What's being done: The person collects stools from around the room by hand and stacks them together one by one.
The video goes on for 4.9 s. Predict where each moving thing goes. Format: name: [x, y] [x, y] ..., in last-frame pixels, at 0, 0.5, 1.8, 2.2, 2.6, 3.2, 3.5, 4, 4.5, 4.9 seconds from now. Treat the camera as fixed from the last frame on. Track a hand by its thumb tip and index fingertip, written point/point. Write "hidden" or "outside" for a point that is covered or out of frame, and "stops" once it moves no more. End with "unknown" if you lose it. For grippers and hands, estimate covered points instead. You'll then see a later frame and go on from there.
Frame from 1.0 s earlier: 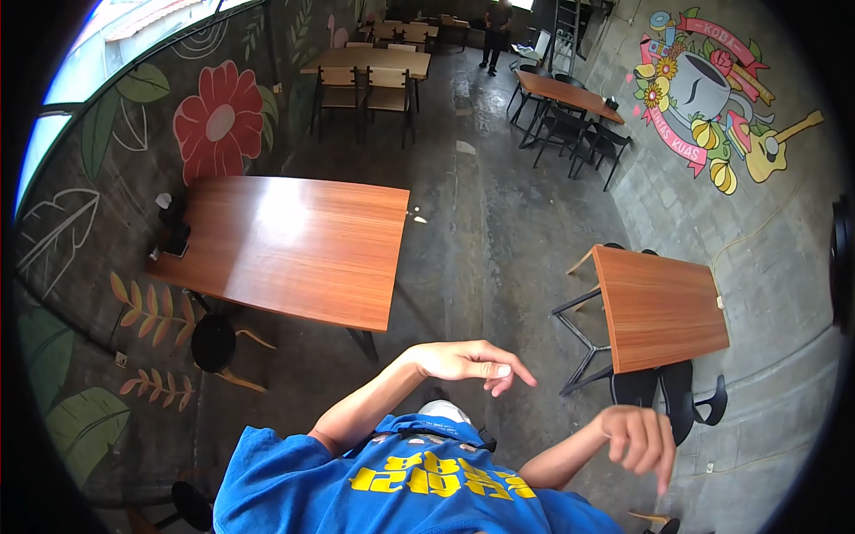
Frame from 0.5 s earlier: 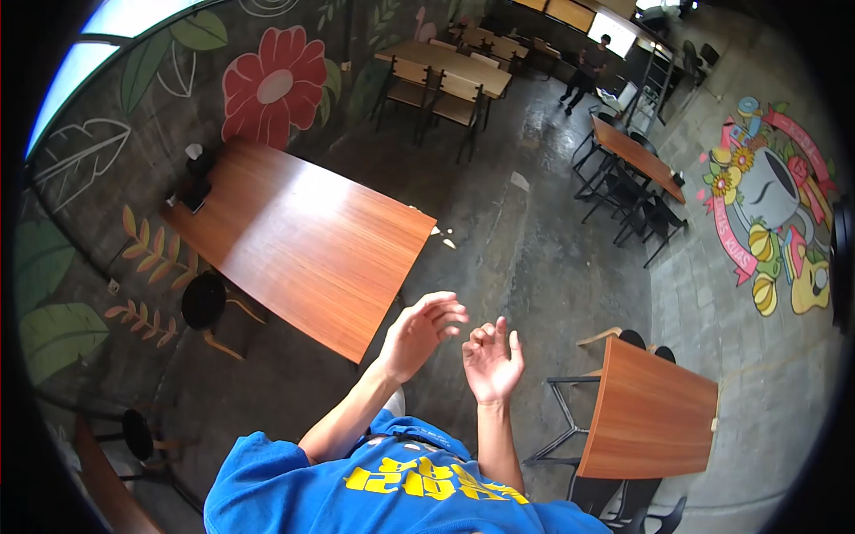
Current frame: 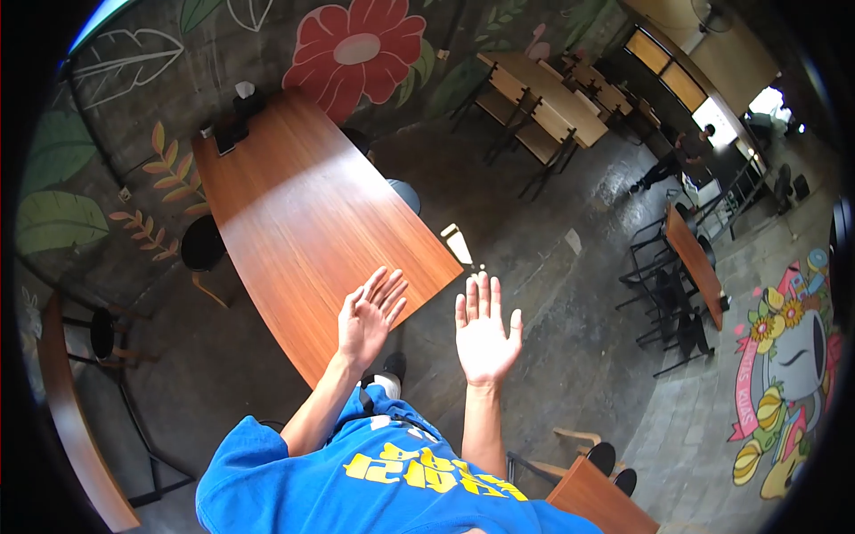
left hand: [360, 286]/[387, 268] [405, 212]/[422, 196] [503, 129]/[506, 126] [466, 95]/[469, 91] [418, 119]/[415, 116] [374, 148]/[373, 151] [352, 155]/[352, 162] [357, 150]/[354, 157] [372, 138]/[370, 144] [375, 131]/[373, 134]
right hand: [521, 309]/[497, 277] [513, 206]/[489, 191] [543, 121]/[538, 116] [506, 91]/[501, 87] [451, 88]/[445, 92] [392, 116]/[390, 120] [362, 125]/[361, 129] [366, 130]/[365, 131] [383, 119]/[382, 120] [404, 121]/[398, 124]

